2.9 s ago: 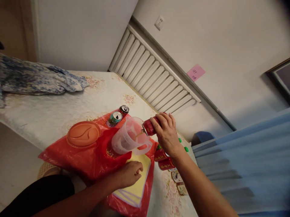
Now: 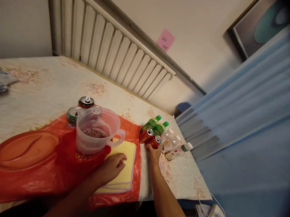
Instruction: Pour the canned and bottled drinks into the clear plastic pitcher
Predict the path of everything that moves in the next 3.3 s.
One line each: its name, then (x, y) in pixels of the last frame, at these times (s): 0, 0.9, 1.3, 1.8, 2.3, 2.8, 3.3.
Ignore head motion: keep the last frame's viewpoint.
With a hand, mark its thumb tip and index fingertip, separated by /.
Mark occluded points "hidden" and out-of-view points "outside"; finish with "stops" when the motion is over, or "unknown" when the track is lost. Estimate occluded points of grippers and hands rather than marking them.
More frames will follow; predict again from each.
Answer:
red drink can: (155, 142) (122, 118) (116, 117) stops
right hand: (149, 144)/(153, 143) (133, 122)/(132, 109) (131, 115)/(123, 106) (129, 114)/(119, 105) (127, 114)/(115, 105) (126, 115)/(114, 106) (125, 117)/(117, 105)

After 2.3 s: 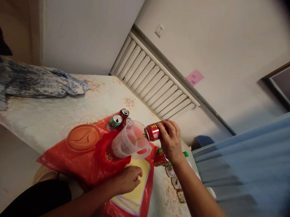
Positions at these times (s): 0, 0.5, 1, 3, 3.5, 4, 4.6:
red drink can: (155, 131) (154, 131) (152, 132) (133, 117) stops
red drink can: (160, 159) (160, 159) (160, 159) (160, 159) (160, 159) (163, 158) (165, 153)

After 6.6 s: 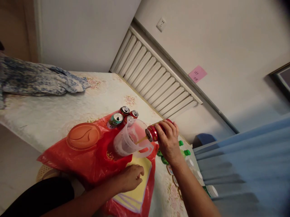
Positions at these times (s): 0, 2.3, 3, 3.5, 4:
red drink can: (156, 131) (138, 125) stops
clear bottle with green neck label: (205, 191) (205, 191) (205, 191) (206, 196) outside
white bottle cap: (213, 191) (213, 191) (213, 191) (213, 187) (197, 195)
left hand: (138, 179)/(142, 177) (135, 178)/(140, 178) (135, 176)/(137, 176) (134, 175)/(135, 176) (159, 190)/(158, 179)

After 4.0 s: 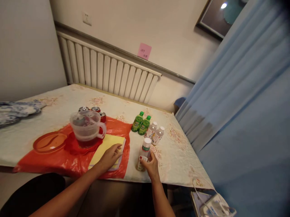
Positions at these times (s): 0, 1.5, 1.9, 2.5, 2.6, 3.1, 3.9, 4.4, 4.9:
clear bottle with green neck label: (144, 156) (114, 155) (113, 153) (115, 137) (116, 130) (112, 114) (102, 107) (107, 111) (110, 124)
white bottle cap: (147, 142) (94, 153) (92, 152) (75, 149) (76, 153) (77, 159) (78, 160) (78, 159) (74, 148)
left hand: (120, 152)/(121, 146) (102, 148)/(99, 152) (95, 155)/(104, 144) (85, 148)/(87, 149) (86, 151)/(88, 153) (87, 158)/(88, 161) (86, 160)/(90, 155) (85, 160)/(89, 154) (82, 150)/(85, 145)
right hand: (140, 160)/(144, 149) (116, 163)/(114, 150) (112, 161)/(113, 147) (116, 143)/(117, 132) (118, 135)/(119, 125) (117, 116)/(110, 109) (101, 108)/(96, 107) (107, 113)/(101, 109) (108, 129)/(108, 116)

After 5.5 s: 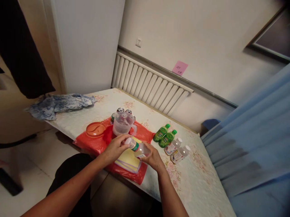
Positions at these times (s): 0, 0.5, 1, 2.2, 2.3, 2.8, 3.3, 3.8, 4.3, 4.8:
clear bottle with green neck label: (141, 150) (144, 154) (149, 148) (137, 122) stops
white bottle cap: (129, 142) (134, 146) (150, 134) (140, 116) stops
clear bottle with white label: (179, 154) (179, 154) (179, 154) (179, 154) (179, 154) (179, 154) (181, 152) (169, 159) (158, 168) (157, 167)
white bottle cap: (188, 148) (188, 148) (188, 148) (188, 148) (188, 148) (188, 148) (188, 147) (177, 150) (162, 158) (161, 158)
left hand: (129, 145)/(132, 136) (132, 148)/(138, 141) (135, 150)/(137, 144) (131, 154)/(132, 156) (131, 154)/(133, 156) (133, 153)/(133, 154) (133, 152)/(133, 154) (136, 152)/(137, 153) (158, 162)/(165, 154) (158, 165)/(163, 164)
right hand: (138, 158)/(141, 143) (140, 163)/(144, 146) (147, 151)/(151, 139) (136, 129)/(142, 124) (139, 133)/(144, 128) (173, 157)/(179, 157) (178, 150)/(183, 152) (165, 158)/(170, 155) (152, 169)/(158, 160) (150, 170)/(157, 160)

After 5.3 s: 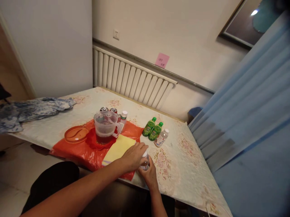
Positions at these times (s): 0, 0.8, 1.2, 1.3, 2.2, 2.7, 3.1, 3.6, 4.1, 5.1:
clear bottle with white label: (144, 162) (142, 159) (135, 134) (132, 128) (127, 112) (123, 108) (124, 108) (124, 119) (128, 140) (137, 144)
white bottle cap: (145, 153) (132, 145) (115, 152) (113, 152) (111, 152) (111, 152) (111, 152) (110, 147) (113, 136) (135, 132)
left hand: (145, 157)/(148, 150) (133, 148)/(134, 145) (121, 152)/(119, 153) (119, 152)/(118, 153) (118, 153)/(116, 154) (118, 153)/(116, 154) (118, 153)/(117, 154) (117, 149)/(117, 147) (117, 139)/(118, 132) (126, 145)/(127, 137)
right hand: (139, 166)/(144, 155) (139, 165)/(144, 153) (133, 139)/(136, 131) (132, 133)/(133, 125) (126, 114)/(121, 110) (118, 112)/(114, 111) (119, 112)/(114, 110) (126, 126)/(125, 119) (128, 146)/(127, 135) (134, 148)/(136, 135)

